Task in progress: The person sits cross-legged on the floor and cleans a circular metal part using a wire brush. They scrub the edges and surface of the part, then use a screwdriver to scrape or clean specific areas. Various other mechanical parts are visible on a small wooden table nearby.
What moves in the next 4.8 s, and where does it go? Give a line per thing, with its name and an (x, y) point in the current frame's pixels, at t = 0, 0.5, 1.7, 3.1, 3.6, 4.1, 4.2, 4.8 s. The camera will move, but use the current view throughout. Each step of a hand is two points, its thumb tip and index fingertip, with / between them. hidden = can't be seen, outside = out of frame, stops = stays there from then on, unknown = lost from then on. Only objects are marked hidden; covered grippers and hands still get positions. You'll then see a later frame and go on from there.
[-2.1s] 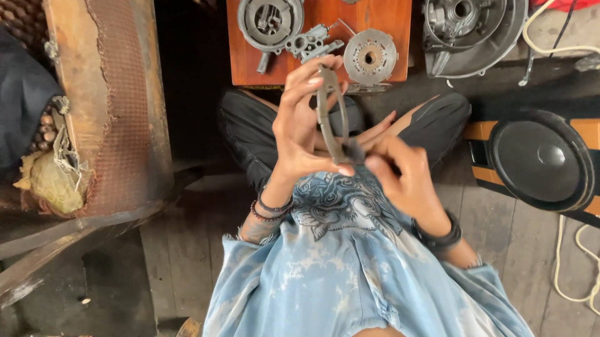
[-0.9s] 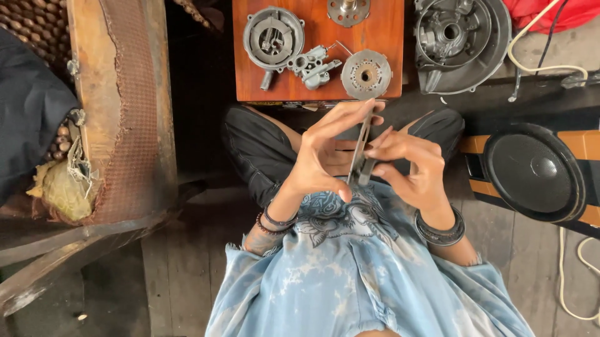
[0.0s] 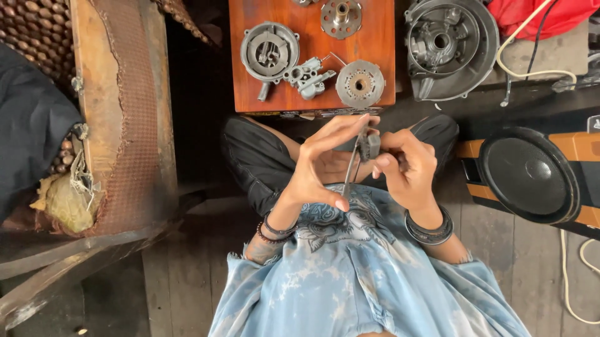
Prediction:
flat metal ring with tabs: (354, 164) (358, 164) (368, 172) (362, 170) stops
black wire brush: (377, 150) (382, 152) (388, 163) (374, 140) (378, 134) (381, 136) (374, 144) (374, 141)
left hand: (345, 219)/(366, 120) (354, 219)/(366, 119) (362, 228)/(379, 124) (372, 222)/(371, 132) (373, 224)/(371, 138) (376, 225)/(375, 137) (374, 220)/(370, 134) (375, 223)/(370, 134)
right hand: (377, 158)/(374, 152) (376, 158)/(380, 156) (382, 165)/(383, 161) (380, 145)/(373, 152) (384, 140)/(376, 152) (389, 144)/(380, 156) (382, 154)/(376, 164) (381, 151)/(376, 165)

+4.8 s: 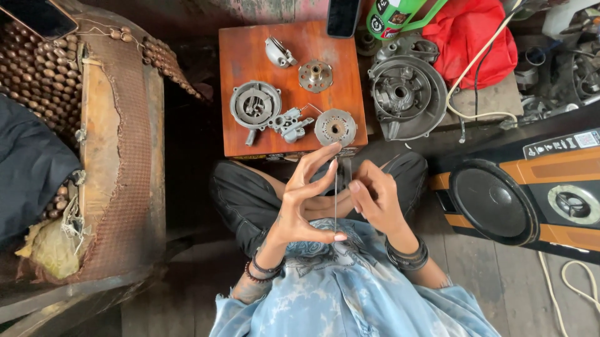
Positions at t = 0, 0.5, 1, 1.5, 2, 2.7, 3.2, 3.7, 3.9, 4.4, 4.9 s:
flat metal ring with tabs: (336, 195) (336, 196) (340, 197) (343, 196) (343, 195) (333, 190) (327, 185) (310, 179) (301, 175) (316, 178) (302, 176)
black wire brush: (347, 173) (347, 178) (354, 177) (362, 175) (360, 174) (353, 199) (340, 199) (331, 166) (328, 179) (343, 158) (324, 145)
left hand: (351, 242)/(338, 163) (349, 245)/(337, 161) (351, 247)/(339, 159) (354, 246)/(343, 159) (355, 246)/(343, 160) (344, 238)/(334, 156) (337, 231)/(332, 154) (292, 182)/(319, 144) (273, 173)/(306, 142) (282, 164)/(313, 137) (282, 179)/(299, 151)
right hand: (354, 181)/(352, 194) (353, 184)/(351, 195) (356, 184)/(356, 197) (358, 182)/(357, 196) (358, 181)/(358, 193) (349, 203)/(352, 210) (343, 207)/(349, 213) (344, 180)/(345, 188) (337, 193)/(341, 197) (336, 183)/(334, 186) (335, 173)/(330, 151)

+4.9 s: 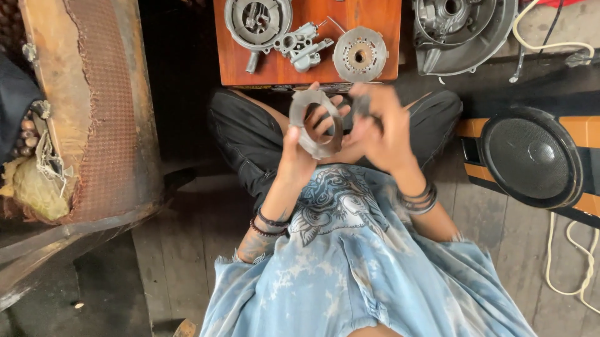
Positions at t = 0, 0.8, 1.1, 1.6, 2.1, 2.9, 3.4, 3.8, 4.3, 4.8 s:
flat metal ring with tabs: (316, 123) (278, 145) (280, 147) (285, 146) (293, 147) (301, 138) (324, 147) (349, 168) (353, 171) (346, 168)
black wire brush: (362, 109) (354, 5) (364, 13) (365, 24) stops
screwdriver with clear blue handle: (338, 26) (338, 26) (338, 26) (337, 23) (334, 9) (387, 87) (469, 139) (405, 201) (412, 204) (400, 201)
left hand: (291, 126)/(314, 87) (230, 150)/(296, 103) (232, 151)/(299, 104) (238, 148)/(304, 105) (246, 147)/(314, 107) (241, 128)/(325, 114) (279, 175)/(352, 103) (303, 201)/(382, 127) (298, 183)/(380, 128) (295, 183)/(377, 132)
right hand: (359, 124)/(355, 92) (355, 7)/outside (357, 5)/outside (335, 22)/(347, 24) outside (372, 100)/(371, 87) (414, 128)/(412, 116) (371, 173)/(379, 170) (373, 161)/(386, 161) (359, 168)/(366, 162)

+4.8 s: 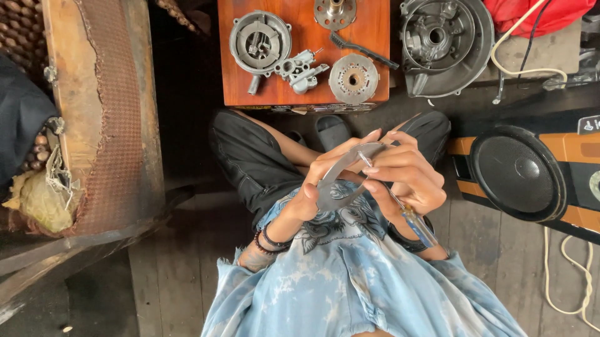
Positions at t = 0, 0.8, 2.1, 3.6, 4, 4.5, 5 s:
screwdriver with clear blue handle: (401, 205) (427, 194) (430, 195) (420, 195) (416, 199) stops
left hand: (302, 190)/(377, 144) (304, 196)/(382, 151) (311, 182)/(388, 144) (314, 192)/(376, 140) (316, 193)/(377, 140) (313, 194)/(373, 138) (318, 195)/(378, 139)
right hand: (362, 177)/(368, 172) (378, 170)/(375, 162) (384, 170)/(389, 166) (374, 162)/(373, 162) (372, 165)/(376, 166) stops

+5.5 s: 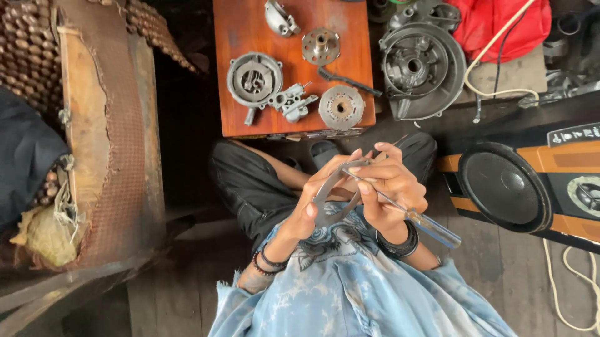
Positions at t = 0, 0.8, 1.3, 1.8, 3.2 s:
left hand: (305, 212)/(359, 156) (309, 216)/(360, 159) (311, 213)/(362, 158) (304, 214)/(360, 171) (310, 210)/(364, 186)

